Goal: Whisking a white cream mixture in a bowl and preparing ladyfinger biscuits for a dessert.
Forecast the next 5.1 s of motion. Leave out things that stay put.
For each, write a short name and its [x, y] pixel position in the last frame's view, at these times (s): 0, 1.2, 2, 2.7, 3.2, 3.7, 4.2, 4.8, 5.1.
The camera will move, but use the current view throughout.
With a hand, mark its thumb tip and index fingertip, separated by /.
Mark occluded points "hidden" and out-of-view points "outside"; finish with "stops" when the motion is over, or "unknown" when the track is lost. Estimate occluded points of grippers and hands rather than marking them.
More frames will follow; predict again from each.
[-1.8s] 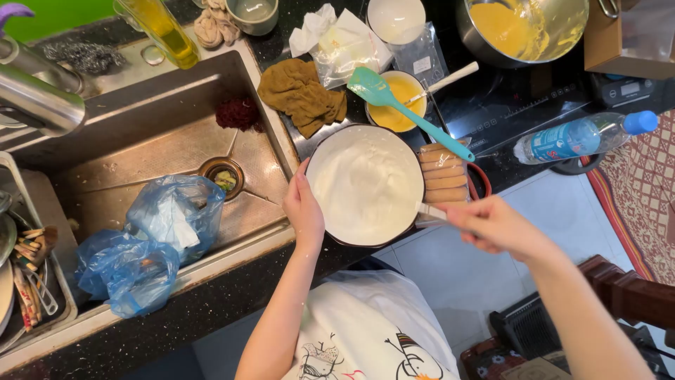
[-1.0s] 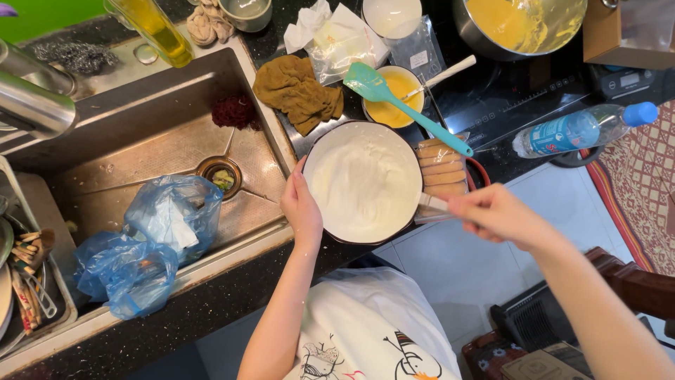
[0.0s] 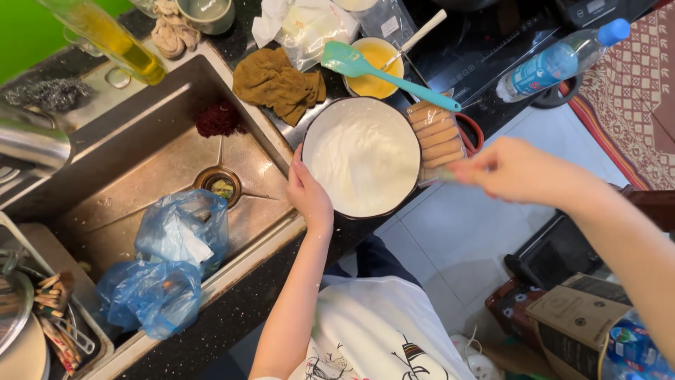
metal balloon whisk: [430, 174] [430, 178] [432, 169] [438, 173] [441, 152] [439, 164] [448, 172] [436, 194] [445, 154]
right hand: [453, 175]/[450, 176] [461, 174]/[445, 175] [450, 167]/[468, 173] [472, 164]/[477, 175] [474, 147]/[476, 162] [473, 165]/[479, 176] [492, 180]/[471, 154] [429, 193]/[427, 189] [440, 142]/[444, 150]

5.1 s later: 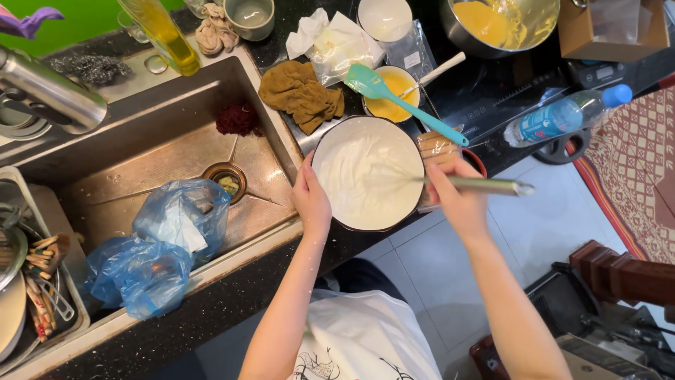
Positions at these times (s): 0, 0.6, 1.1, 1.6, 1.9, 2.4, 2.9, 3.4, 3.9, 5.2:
metal balloon whisk: [435, 182] [442, 147] [434, 141] [433, 185] [428, 191] [425, 176] [435, 182] [432, 169] [419, 186] [440, 186]
right hand: [432, 169]/[434, 178] [426, 138]/[433, 148] [412, 137]/[423, 148] [432, 177]/[438, 185] [426, 205]/[430, 189] [449, 192]/[437, 173] [466, 188]/[452, 179] [457, 176]/[452, 174] [437, 195]/[432, 194] [468, 177]/[479, 186]

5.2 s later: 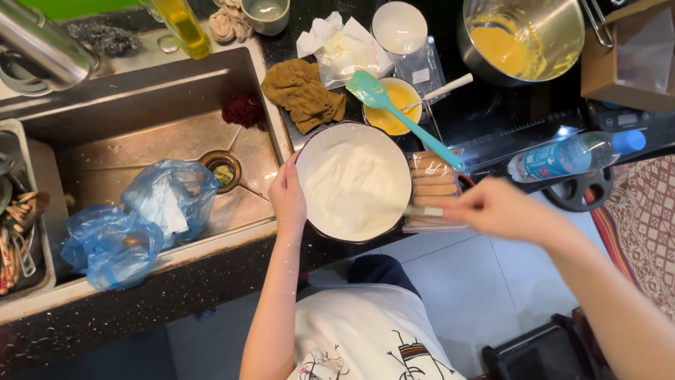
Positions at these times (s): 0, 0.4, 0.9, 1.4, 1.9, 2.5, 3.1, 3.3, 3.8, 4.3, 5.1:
metal balloon whisk: [416, 211] [423, 211] [408, 201] [413, 208] [411, 208] [415, 208] [415, 197] [411, 207] [400, 233] [396, 227] [417, 207]
right hand: [444, 207]/[457, 218] [447, 217]/[452, 216] [437, 210]/[441, 209] [433, 225]/[436, 226] [429, 228]/[425, 230] [434, 216]/[421, 208] [436, 216]/[435, 209] [434, 224]/[429, 220] [418, 243]/[419, 254] [423, 240]/[437, 255] [450, 222]/[451, 223]

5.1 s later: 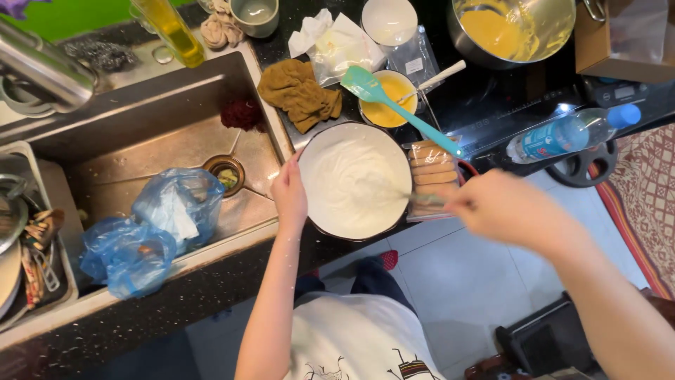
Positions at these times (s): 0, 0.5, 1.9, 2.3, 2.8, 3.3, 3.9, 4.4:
metal balloon whisk: [418, 197] [408, 207] [431, 211] [423, 195] [403, 224] [417, 210] [406, 193] [387, 198]
right hand: [452, 211]/[452, 211] [433, 222]/[427, 216] [467, 235]/[459, 204] [449, 209]/[440, 197] [441, 231]/[440, 252] [464, 235]/[455, 252] [435, 204]/[423, 185] [403, 212]/[395, 207]

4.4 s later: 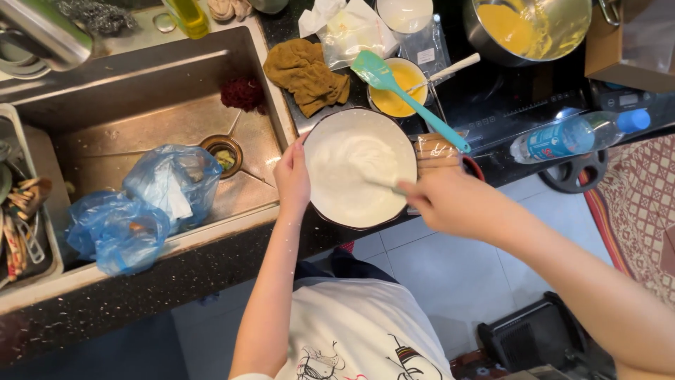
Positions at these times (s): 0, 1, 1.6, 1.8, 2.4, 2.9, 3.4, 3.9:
metal balloon whisk: [397, 188] [414, 194] [397, 217] [395, 192] [429, 192] [424, 179] [408, 162] [415, 189]
left hand: [299, 144]/[308, 134] [298, 143]/[308, 135] [298, 141]/[309, 130] [300, 138]/[310, 128] [293, 142]/[301, 135] [292, 146]/[301, 139] [293, 140]/[299, 127] [302, 170]/[308, 137]
right hand: [412, 204]/[403, 198] [446, 193]/[461, 215] [419, 234]/[414, 230] [406, 211]/[407, 207] [445, 194]/[459, 198] [435, 183]/[440, 192] [431, 170]/[427, 168] [432, 202]/[428, 200]

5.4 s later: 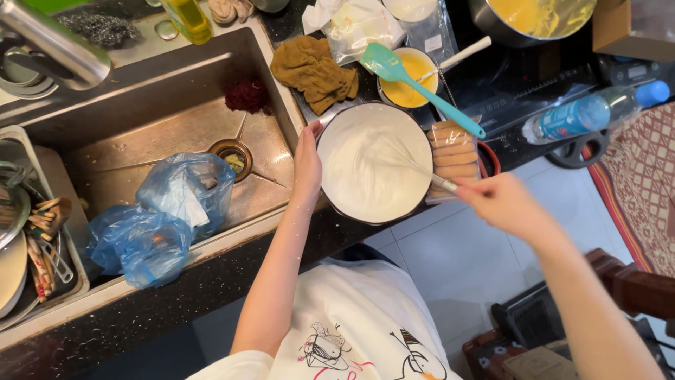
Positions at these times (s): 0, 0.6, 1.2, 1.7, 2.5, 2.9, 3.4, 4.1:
metal balloon whisk: [435, 178] [430, 191] [409, 217] [448, 175] [429, 192] stops
white paper tissue: [361, 19] [361, 19] [361, 19] [361, 19] [361, 19] [362, 24] outside [300, 212]
left hand: [306, 130]/[320, 122] [312, 129]/[326, 126] [310, 128]/[322, 126] [308, 126]/[315, 123] [309, 137]/[306, 129] [311, 140]/[306, 129] [298, 135]/[300, 124] [303, 101]/[272, 87]
right hand: [459, 194]/[460, 200] [447, 216]/[446, 221] [440, 228]/[436, 224] [475, 179]/[477, 177] [418, 34]/[419, 6] [371, 23]/[374, 19] outside [281, 269]/[264, 275]

